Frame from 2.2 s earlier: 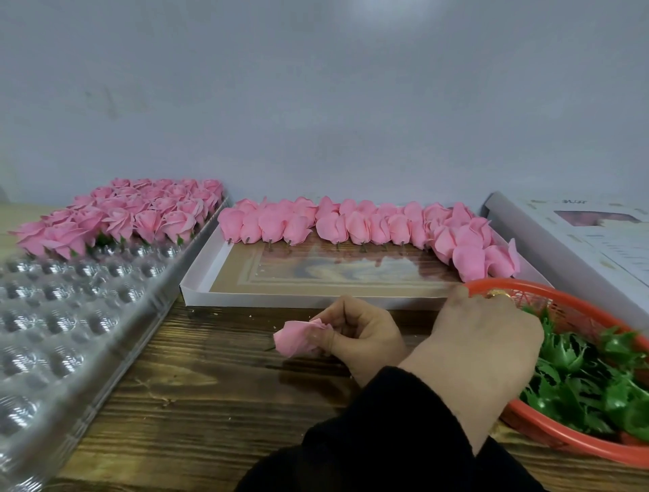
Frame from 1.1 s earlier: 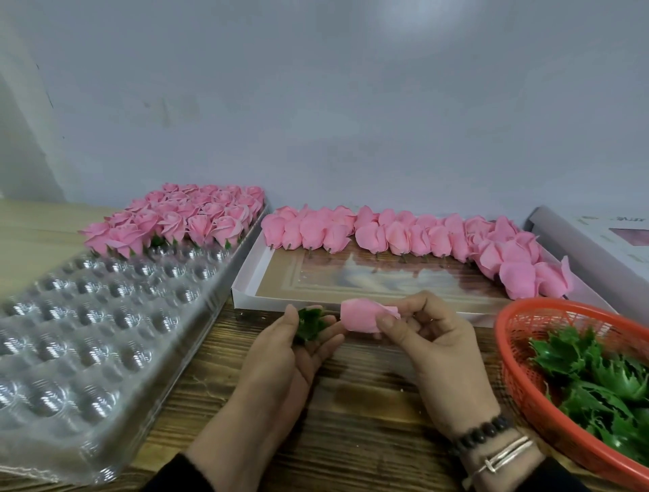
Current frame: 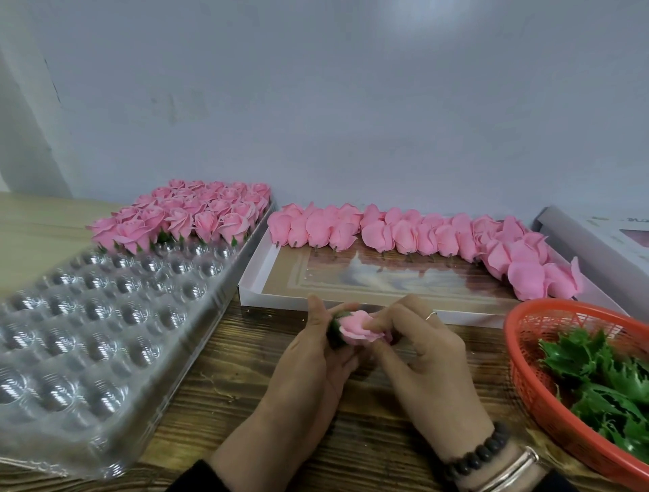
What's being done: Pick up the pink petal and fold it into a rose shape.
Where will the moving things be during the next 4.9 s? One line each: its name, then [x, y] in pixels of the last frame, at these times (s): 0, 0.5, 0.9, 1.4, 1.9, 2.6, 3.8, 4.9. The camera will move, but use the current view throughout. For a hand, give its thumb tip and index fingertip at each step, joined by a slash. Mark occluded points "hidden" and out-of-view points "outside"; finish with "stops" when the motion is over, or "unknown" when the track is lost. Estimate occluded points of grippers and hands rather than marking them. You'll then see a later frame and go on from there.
pink foam rose: [359, 328] [376, 321] [348, 355] [312, 322] [319, 323] [321, 318] [347, 349] [380, 357]
green plastic calyx: [336, 330] [353, 321] [349, 331] [342, 345] [354, 352] [350, 350] hidden hidden
left hand: [316, 296]/[368, 305] [336, 343]/[347, 290] [378, 378]/[369, 304] [361, 307]/[357, 316] [372, 310]/[381, 302] [368, 322]/[381, 317] [375, 360]/[358, 320] [403, 369]/[415, 350]
right hand: [363, 336]/[363, 337] [373, 326]/[380, 327] [342, 358]/[338, 360] [340, 350]/[350, 305] [329, 363]/[347, 337] [321, 368]/[326, 356] [345, 346]/[342, 346] [340, 334]/[316, 335]

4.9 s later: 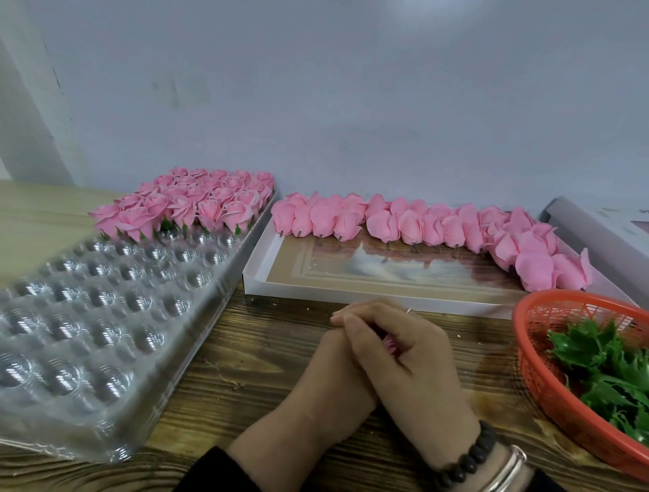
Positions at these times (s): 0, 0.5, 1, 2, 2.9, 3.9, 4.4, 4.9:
pink foam rose: [387, 345] [366, 339] [387, 347] hidden hidden [384, 341] [336, 316] [353, 336]
left hand: [410, 357]/[423, 339] [398, 351]/[403, 352] [386, 343]/[407, 346] [400, 339]/[420, 312] [399, 344]/[411, 337] [397, 352]/[414, 356] [371, 332]/[373, 332] [373, 362]/[382, 326]
right hand: [347, 321]/[323, 322] [320, 379]/[330, 289] [357, 320]/[321, 308] [354, 323]/[322, 324] [358, 313]/[325, 319] [346, 337]/[323, 308] [349, 332]/[343, 288] [350, 350]/[328, 327]

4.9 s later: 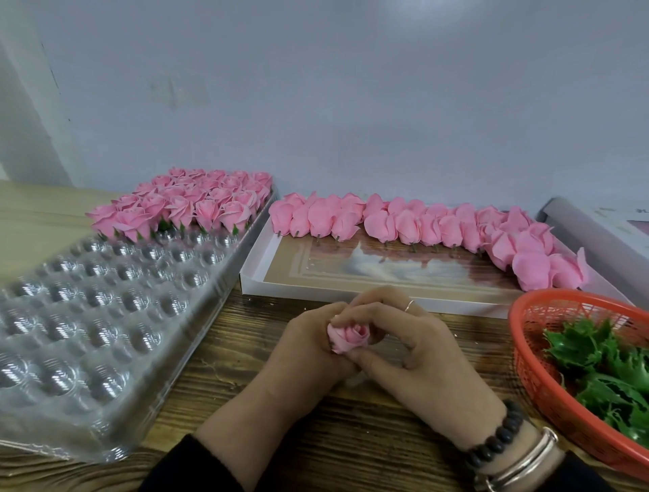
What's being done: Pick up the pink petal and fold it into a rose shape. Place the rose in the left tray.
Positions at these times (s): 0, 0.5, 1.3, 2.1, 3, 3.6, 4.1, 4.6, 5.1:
pink foam rose: [349, 336] [371, 318] [356, 316] [154, 197] [168, 219] [172, 218] [166, 225] stops
pink foam rose: [281, 216] [281, 216] [281, 216] [281, 216] [281, 216] [281, 216] [281, 216] [296, 218] [285, 206]
left hand: [369, 362]/[378, 326] [379, 343]/[381, 293] [375, 321]/[369, 289] [173, 209]/[158, 186] [177, 233]/[164, 215] [176, 224]/[160, 208] [327, 224]/[324, 225] [285, 219]/[282, 207] [280, 223]/[285, 210]
right hand: [346, 350]/[324, 327] [358, 330]/[357, 306] [379, 305]/[372, 275] [350, 337]/[346, 303] [351, 341]/[344, 303] [347, 341]/[343, 303] [366, 324]/[366, 312] [362, 323]/[365, 306] [366, 325]/[363, 303]

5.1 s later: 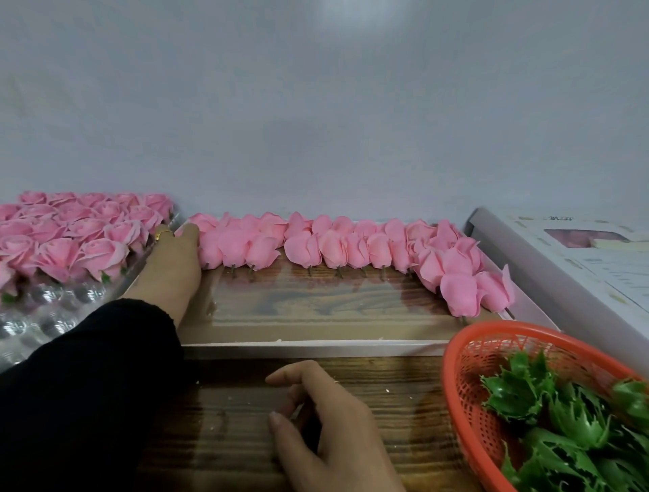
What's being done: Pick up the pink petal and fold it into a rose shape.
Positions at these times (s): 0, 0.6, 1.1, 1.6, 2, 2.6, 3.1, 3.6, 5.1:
pink foam rose: [187, 235] [183, 239] [223, 423] [292, 485] outside [168, 487] [96, 481] [134, 467] [148, 477]
left hand: [181, 257]/[188, 239] [191, 251]/[177, 238] [238, 433]/[229, 402] [288, 475]/[275, 434] outside/[314, 448] [270, 446]/[263, 411] [241, 432]/[223, 424] [261, 434]/[242, 437] [248, 433]/[231, 454]
right hand: [265, 416]/[261, 384] [269, 406]/[262, 389] [220, 464]/[185, 431] [278, 402]/[243, 390] outside/[148, 457] outside/[182, 436] [219, 469]/[217, 425] [201, 473]/[205, 415] [196, 485]/[201, 436]

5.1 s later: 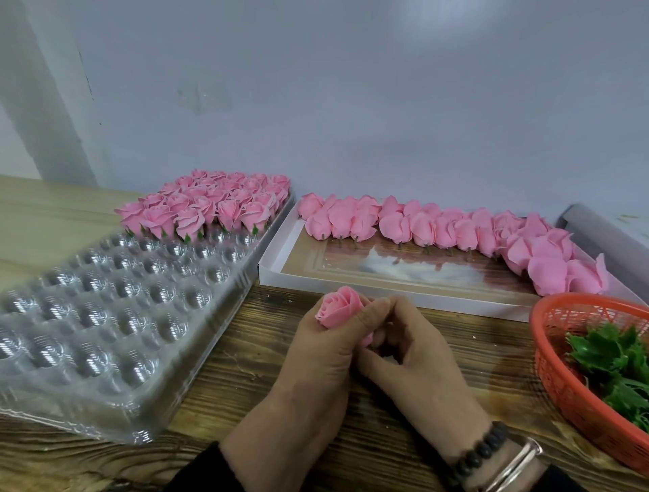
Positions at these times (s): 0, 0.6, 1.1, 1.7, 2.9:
pink foam rose: [344, 312] [350, 316] [374, 321] [334, 308] [354, 323]
left hand: [392, 310]/[382, 319] [382, 323]/[360, 306] [389, 357]/[372, 278] [398, 313]/[387, 323] [375, 340]/[373, 285]
right hand: [342, 351]/[349, 320] [353, 340]/[352, 294] [373, 321]/[377, 311] [370, 322]/[376, 281] [349, 346]/[335, 294]

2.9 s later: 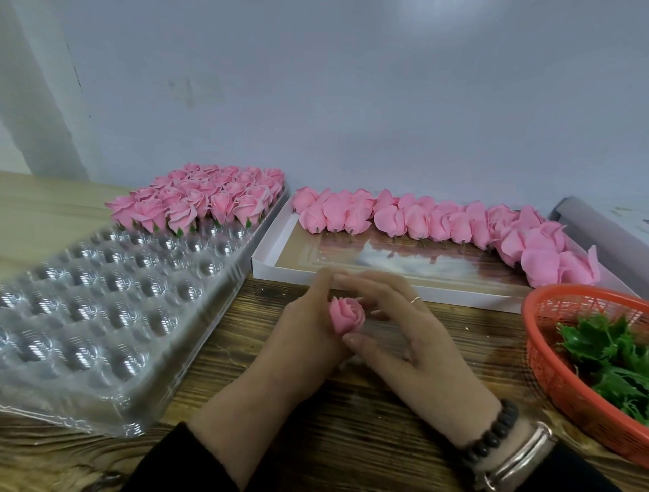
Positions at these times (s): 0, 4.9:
left hand: [368, 332]/[366, 276] [409, 286]/[425, 263]
right hand: [342, 338]/[327, 285] [366, 314]/[373, 313]

